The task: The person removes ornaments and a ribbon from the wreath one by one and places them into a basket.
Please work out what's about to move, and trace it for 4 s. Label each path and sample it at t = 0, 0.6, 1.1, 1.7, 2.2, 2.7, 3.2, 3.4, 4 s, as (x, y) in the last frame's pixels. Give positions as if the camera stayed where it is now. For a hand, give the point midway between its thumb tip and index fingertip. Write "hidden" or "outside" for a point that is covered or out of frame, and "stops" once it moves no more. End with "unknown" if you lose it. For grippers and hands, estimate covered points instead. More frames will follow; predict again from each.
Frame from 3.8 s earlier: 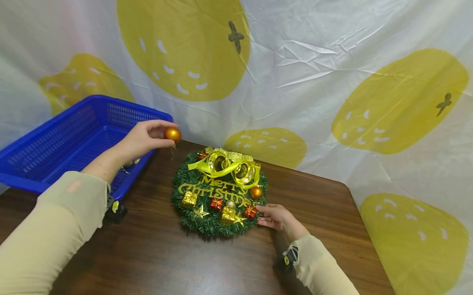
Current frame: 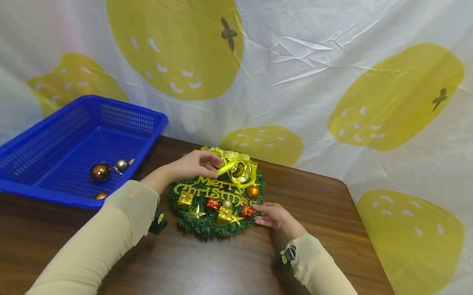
small pale gold ball ornament: (227, 204) (227, 204) (227, 204) (228, 204) (228, 204) (228, 199) (228, 192) (228, 187) (224, 177)
left hand: (223, 168) (230, 183) (232, 192) (232, 200) (232, 201) (233, 198) (234, 190) (233, 186) (229, 177)

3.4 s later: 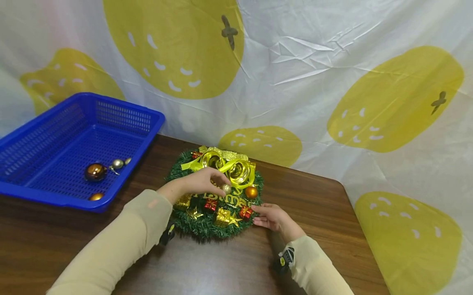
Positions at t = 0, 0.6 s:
small pale gold ball ornament: (227, 188) (222, 178)
left hand: (232, 187) (227, 178)

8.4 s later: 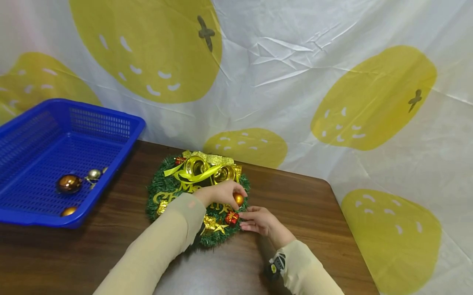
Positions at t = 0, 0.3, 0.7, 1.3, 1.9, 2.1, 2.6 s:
orange ball ornament: (238, 199) (238, 198) (239, 192) (237, 186) (230, 179) (228, 178) (224, 172)
left hand: (245, 200) (245, 197) (246, 191) (245, 185) (237, 179) (236, 178) (232, 171)

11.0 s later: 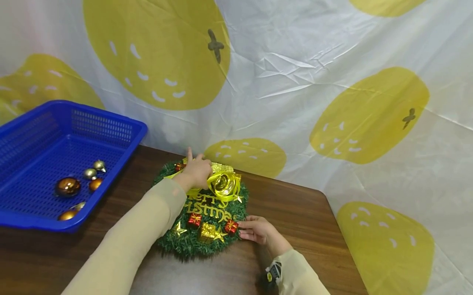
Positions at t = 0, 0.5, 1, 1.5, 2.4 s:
yellow ribbon: (212, 178) (213, 176) (215, 174) (216, 172) (220, 172)
left hand: (211, 184) (213, 184) (213, 178) (215, 175) (220, 169)

